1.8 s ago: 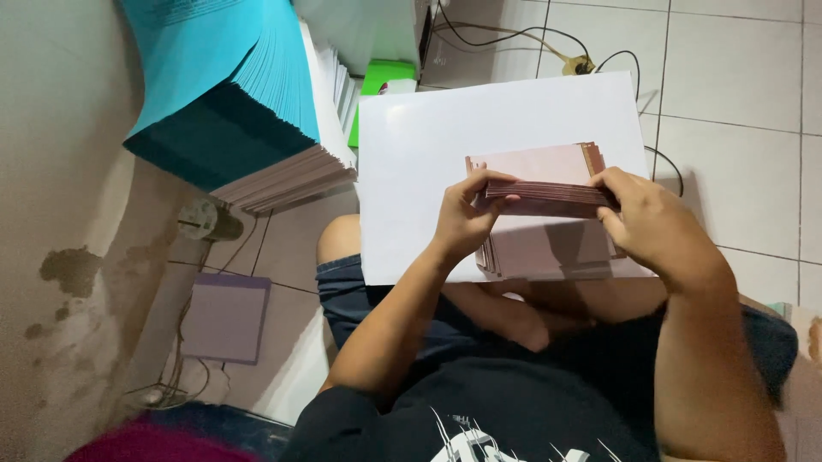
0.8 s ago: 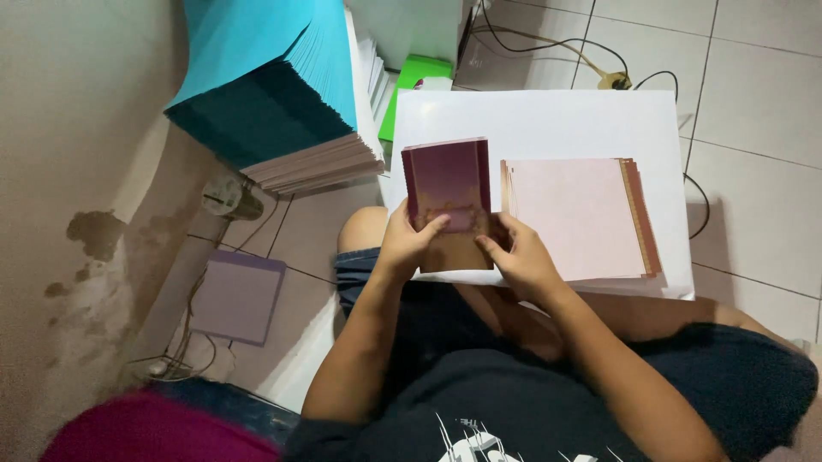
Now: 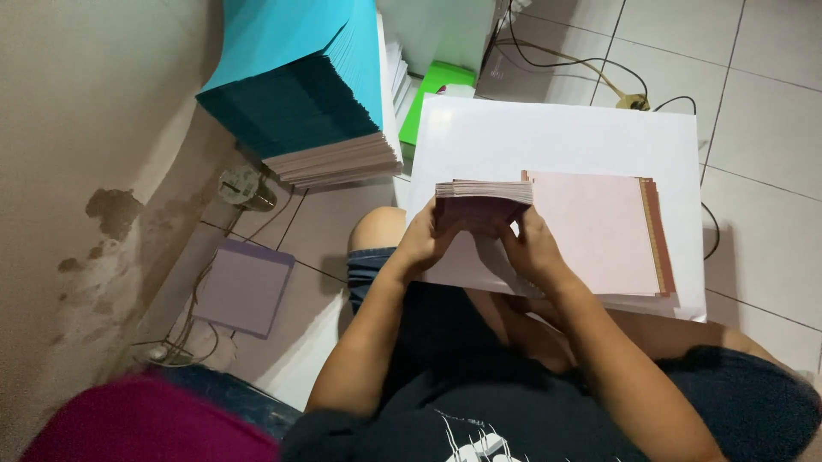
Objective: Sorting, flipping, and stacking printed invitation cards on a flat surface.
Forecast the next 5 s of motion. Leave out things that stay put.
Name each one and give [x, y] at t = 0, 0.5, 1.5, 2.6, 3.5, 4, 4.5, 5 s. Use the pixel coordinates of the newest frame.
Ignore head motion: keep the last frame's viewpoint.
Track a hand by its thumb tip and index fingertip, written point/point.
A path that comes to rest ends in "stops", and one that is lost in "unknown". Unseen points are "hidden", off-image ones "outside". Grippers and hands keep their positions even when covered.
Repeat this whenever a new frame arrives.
stack of folded pink and gold invitation cards: [483, 205] [483, 202] [459, 189] [467, 197] [460, 200] stops
stack of unfolded pale pink invitation sheets: [596, 234] [596, 234] [596, 234] [596, 234] [590, 235] [595, 233] [592, 234] [646, 244]
left hand: [466, 218]/[463, 207] [465, 215]/[460, 195] [458, 205]/[436, 187] [458, 208]/[458, 177] [555, 252]/[528, 220] [553, 252]/[534, 243] [548, 252]/[531, 240] [568, 242]/[566, 231]
right hand: [495, 223]/[503, 216] [480, 217]/[482, 199] [474, 213]/[484, 200] [646, 277]/[681, 258] [618, 260]/[657, 252] [634, 244]/[666, 242] [634, 246]/[635, 240] [665, 269]/[679, 253]

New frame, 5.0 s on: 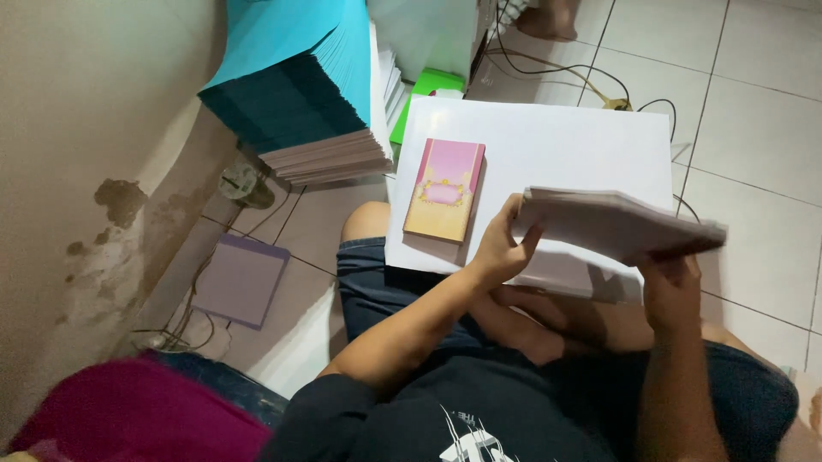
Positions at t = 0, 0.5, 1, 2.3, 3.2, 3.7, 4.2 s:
stack of unfolded pale pink invitation sheets: [614, 226] [606, 215] [579, 220] stops
pink and gold invitation card: hidden hidden [579, 219] [577, 216] [535, 220] [534, 218] [450, 166]
left hand: [540, 223]/[538, 214] [535, 223]/[536, 203] [573, 251]/[586, 214] [559, 248]/[569, 217] [549, 232]/[552, 197] [565, 269]/[558, 225] [461, 215]/[481, 194]
right hand: [636, 253]/[651, 238] [624, 243]/[631, 232] [616, 234]/[632, 216] [608, 225]/[611, 210] [557, 199]/[559, 170] [588, 239]/[593, 203] [581, 244]/[586, 213]

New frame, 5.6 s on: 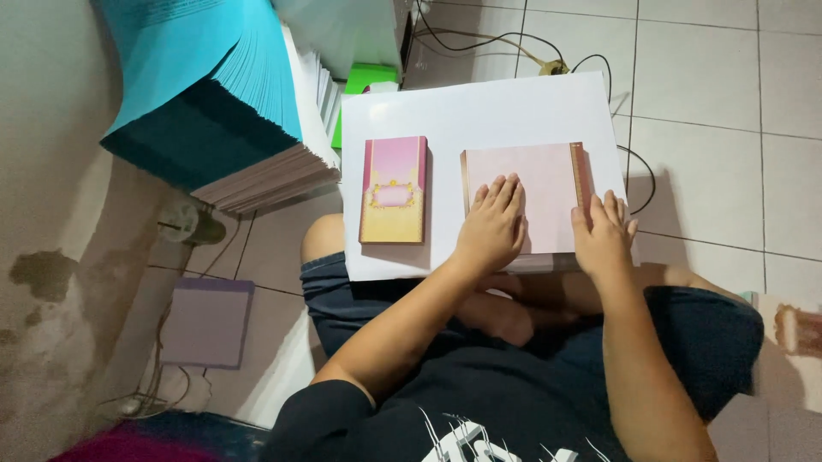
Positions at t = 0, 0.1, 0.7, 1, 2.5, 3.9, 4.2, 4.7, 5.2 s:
pink and gold invitation card: [525, 199] [525, 196] [514, 189] [524, 191] [494, 201] [398, 188] stops
pink and gold invitation card: hidden hidden hidden hidden hidden [528, 199] [528, 199] [528, 199] [508, 188]
left hand: [523, 222]/[522, 188] [520, 221]/[521, 188] [517, 194]/[528, 202] [524, 200]/[531, 202] [508, 211]/[504, 173] [444, 252]/[425, 200] [532, 227]/[536, 190] [529, 225]/[525, 187] [518, 233]/[524, 195]
right hand: [572, 208]/[592, 198] [568, 211]/[595, 195] [537, 240]/[531, 194] [564, 236]/[593, 180] [521, 205]/[512, 172] [523, 230]/[532, 193] [544, 230]/[537, 193] [566, 222]/[598, 200] [523, 248]/[519, 206]

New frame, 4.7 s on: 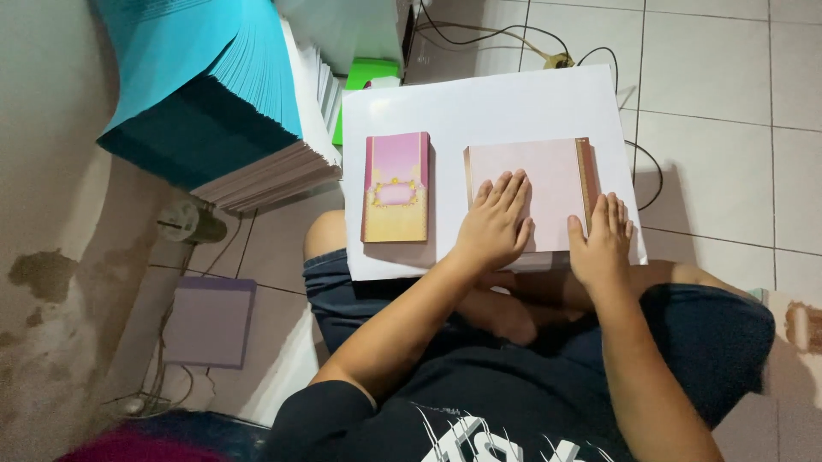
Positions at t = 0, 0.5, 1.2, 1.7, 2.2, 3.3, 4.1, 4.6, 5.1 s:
pink and gold invitation card: [529, 195] [509, 185] [490, 196] [492, 197] [487, 217] [398, 187] stops
pink and gold invitation card: hidden hidden hidden hidden hidden [528, 198] [534, 196] [504, 194] [489, 200]
left hand: [531, 222]/[527, 183] [520, 230]/[525, 192] [512, 208]/[508, 173] [510, 205]/[502, 173] [516, 287]/[528, 232] [501, 234]/[506, 198] [534, 230]/[530, 192] [482, 203]/[486, 171] [513, 214]/[507, 178]
right hand: [569, 219]/[601, 197] [524, 246]/[520, 204] [524, 233]/[518, 195] [523, 221]/[520, 184] [542, 232]/[542, 201] [529, 240]/[539, 203] [595, 226]/[603, 197] [524, 246]/[520, 210] [527, 233]/[516, 200]

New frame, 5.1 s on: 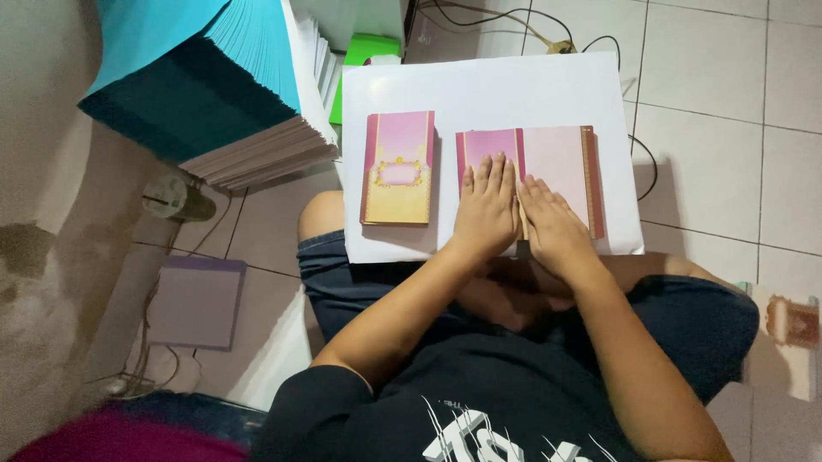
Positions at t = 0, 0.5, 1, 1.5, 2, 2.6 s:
pink and gold invitation card: [492, 185] [492, 186] [494, 187] [494, 209] [395, 164] [400, 170]
left hand: [515, 200]/[511, 164] [513, 198]/[509, 163] [511, 199]/[509, 164] [504, 272]/[524, 211] [414, 198]/[427, 169] [525, 222]/[532, 184]
right hand: [528, 220]/[518, 187] [524, 213]/[522, 175] [519, 170]/[515, 136] [562, 199]/[550, 172] [547, 206]/[540, 181] [541, 209]/[538, 182]

